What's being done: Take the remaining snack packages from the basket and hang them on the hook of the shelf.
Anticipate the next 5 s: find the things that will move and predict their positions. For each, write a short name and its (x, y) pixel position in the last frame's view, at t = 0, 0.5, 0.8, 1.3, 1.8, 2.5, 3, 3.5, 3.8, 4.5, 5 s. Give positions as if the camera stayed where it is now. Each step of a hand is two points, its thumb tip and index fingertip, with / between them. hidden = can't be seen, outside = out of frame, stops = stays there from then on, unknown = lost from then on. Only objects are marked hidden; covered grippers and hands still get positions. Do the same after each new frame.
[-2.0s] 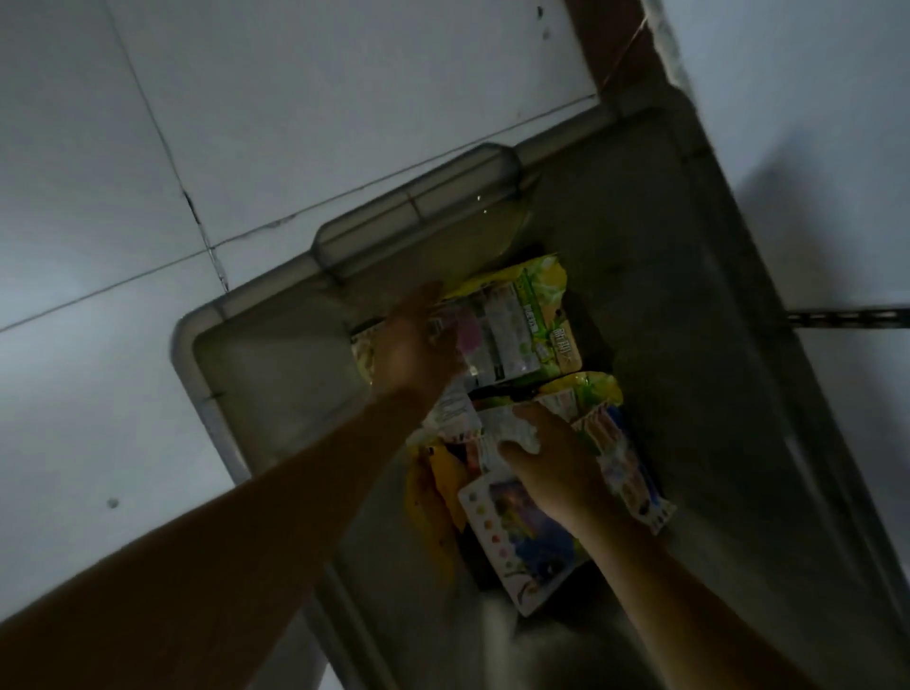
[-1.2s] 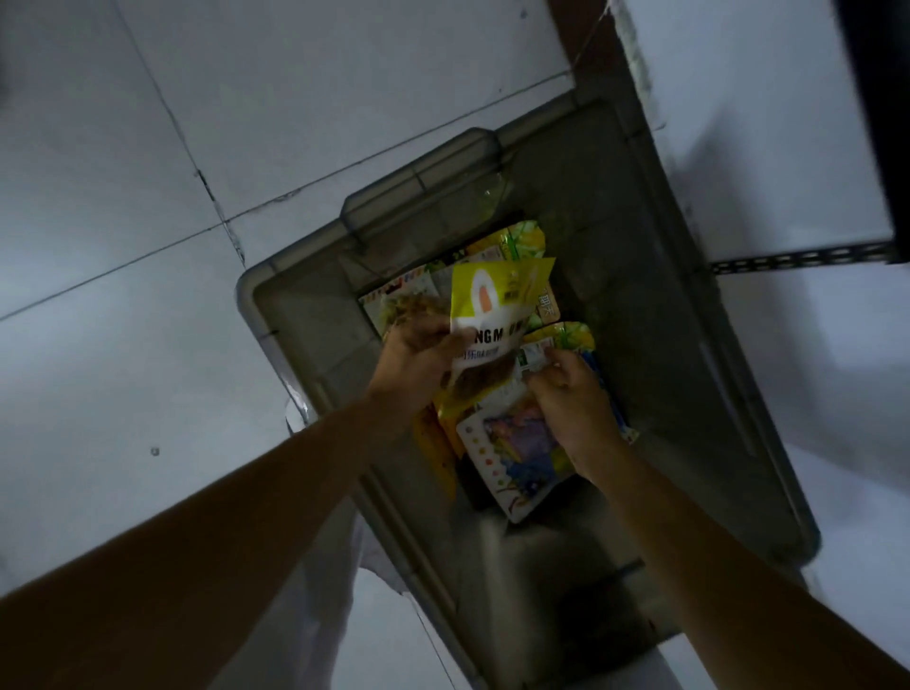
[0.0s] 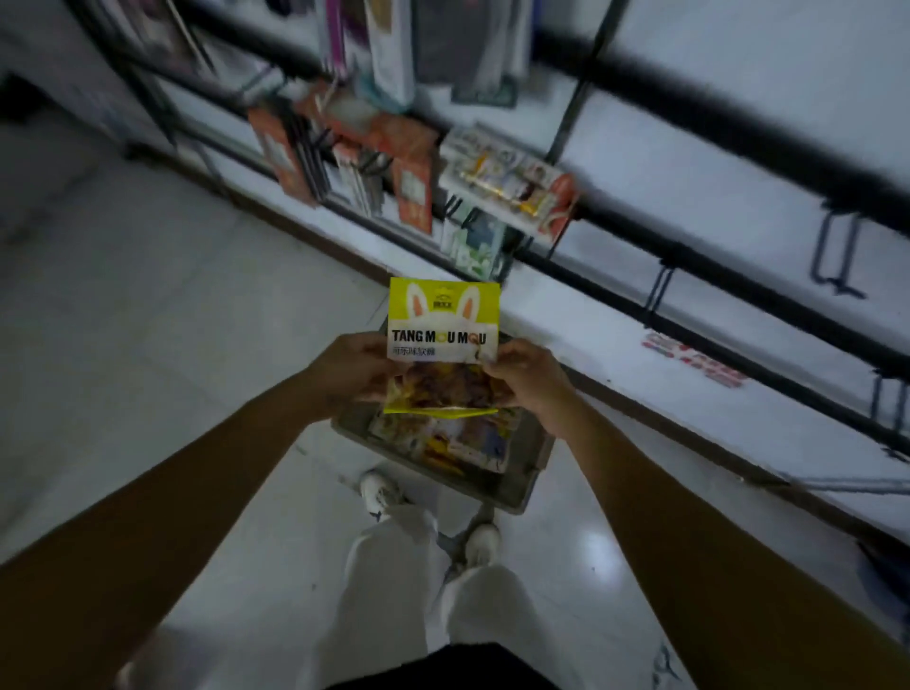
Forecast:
yellow Tang Mou Mou gummy bag: (442, 346) (692, 128) outside hidden hidden hidden hidden hidden hidden hidden hidden
left hand: (407, 370)/(413, 355) (596, 167)/(614, 116) outside unknown
right hand: (473, 361)/(485, 362) (744, 221)/(766, 213) outside unknown

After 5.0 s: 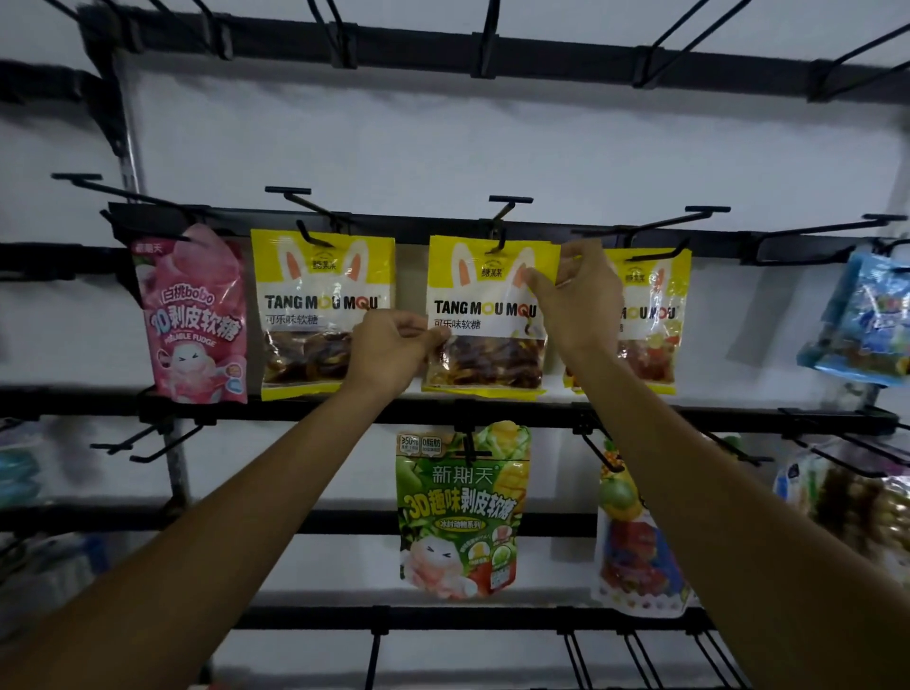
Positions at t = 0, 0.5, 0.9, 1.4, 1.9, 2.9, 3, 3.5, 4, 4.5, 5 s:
left hand: (447, 326)/(429, 330) (438, 375)/(428, 372) (409, 494)/(413, 486) outside outside outside outside outside outside outside outside
right hand: (528, 264)/(560, 250) (534, 347)/(551, 343) (502, 486)/(505, 460) outside/(349, 687) outside outside outside outside outside outside outside

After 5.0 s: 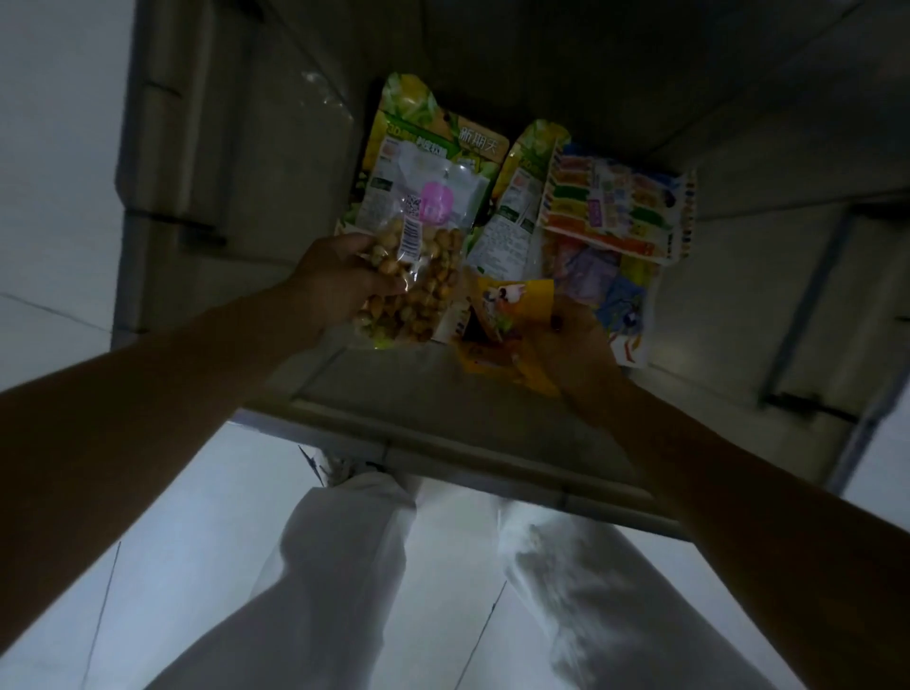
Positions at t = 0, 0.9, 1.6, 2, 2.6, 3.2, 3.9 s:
clear bag of round nuts: (414, 266) (521, 276) hidden hidden hidden hidden hidden
orange Alpenliebe candy bag: (509, 313) (699, 318) hidden hidden hidden hidden hidden
left hand: (405, 293)/(400, 253) (525, 285)/(508, 247) unknown
right hand: (507, 326)/(503, 315) (739, 265)/(708, 236) unknown

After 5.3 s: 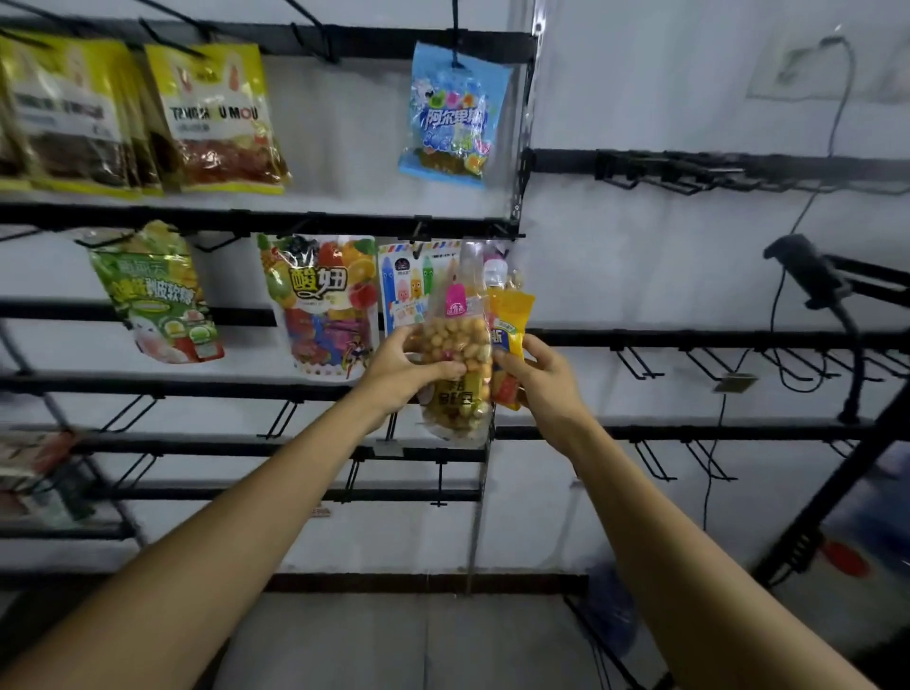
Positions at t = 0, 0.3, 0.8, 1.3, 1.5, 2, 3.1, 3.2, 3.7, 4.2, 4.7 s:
clear bag of round nuts: (458, 359) (453, 371) (470, 331) (496, 318) (499, 316) (503, 319) (493, 310) (482, 309) stops
orange Alpenliebe candy bag: (508, 346) (511, 350) (544, 338) (565, 289) (553, 278) (564, 288) (563, 321) (537, 315) (338, 306) (158, 223) (193, 261)
left hand: (468, 365)/(433, 328) (461, 368)/(428, 335) (464, 333)/(448, 313) (495, 321)/(477, 299) (495, 317)/(479, 297) (502, 320)/(475, 297) (477, 317)/(470, 293) (474, 312)/(479, 302) (309, 342)/(304, 325) (126, 264)/(128, 244) (158, 280)/(167, 271)
right hand: (496, 351)/(489, 341) (497, 355)/(489, 344) (548, 337)/(544, 330) (571, 288)/(570, 284) (561, 280)/(581, 255) (573, 289)/(591, 275) (575, 324)/(575, 312) (553, 319)/(552, 306) (362, 305)/(369, 302) (188, 190)/(224, 233) (223, 240)/(227, 247)

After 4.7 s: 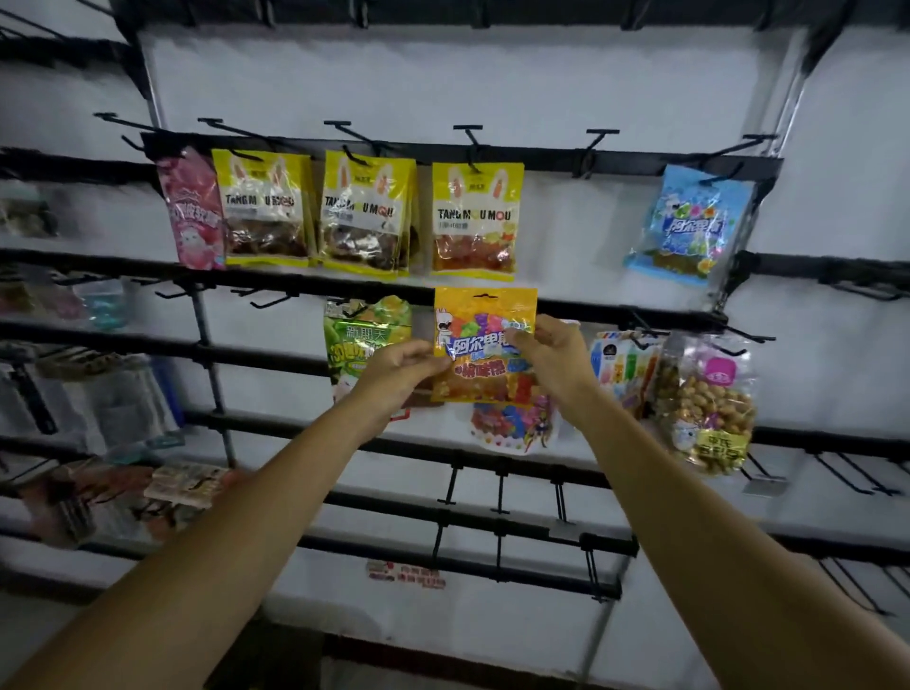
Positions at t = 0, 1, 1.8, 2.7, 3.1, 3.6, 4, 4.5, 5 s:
orange Alpenliebe candy bag: (483, 346) (582, 202) (574, 217) (573, 221) (572, 220) (572, 220) hidden hidden hidden
left hand: (451, 360)/(441, 349) (549, 219)/(546, 211) (541, 233)/(537, 231) (528, 267)/(527, 261) (507, 327)/(513, 325) (355, 460)/(362, 447) (183, 550)/(197, 528) (76, 630)/(90, 616) outside/(78, 683)
right hand: (510, 329)/(506, 334) (607, 154)/(600, 167) (601, 170)/(595, 188) (591, 245)/(591, 264) (547, 329)/(552, 331) (376, 450)/(394, 431) (205, 540)/(232, 511) (133, 607)/(154, 596) (128, 668)/(145, 660)

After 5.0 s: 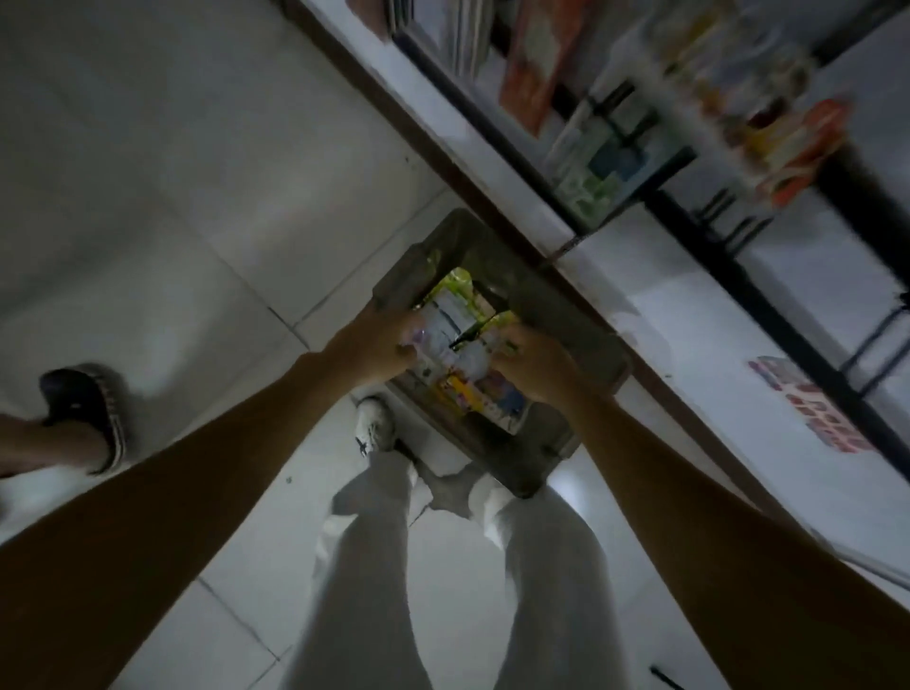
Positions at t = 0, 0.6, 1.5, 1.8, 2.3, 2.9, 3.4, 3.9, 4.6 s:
orange Alpenliebe candy bag: (459, 391) (456, 390) (476, 392) (488, 377) (497, 372) (516, 359) (641, 399) (725, 411) (735, 475)
white candy pack with colorful crayon design: (428, 361) (434, 354) (433, 353) (447, 338) (463, 353) (494, 357) (608, 430) (661, 482) (613, 463)
left hand: (415, 343)/(422, 324) (424, 354)/(432, 338) (421, 346)/(425, 342) (440, 340)/(440, 334) (461, 355)/(461, 344) (502, 335)/(503, 338) (596, 399)/(601, 364) (671, 490)/(647, 393) (617, 423)/(620, 406)
right hand: (485, 357)/(493, 337) (457, 395)/(463, 384) (473, 381)/(474, 382) (481, 365)/(486, 363) (493, 351)/(496, 347) (508, 388)/(518, 356) (619, 430)/(610, 421) (681, 493)/(662, 463) (765, 523)/(748, 497)

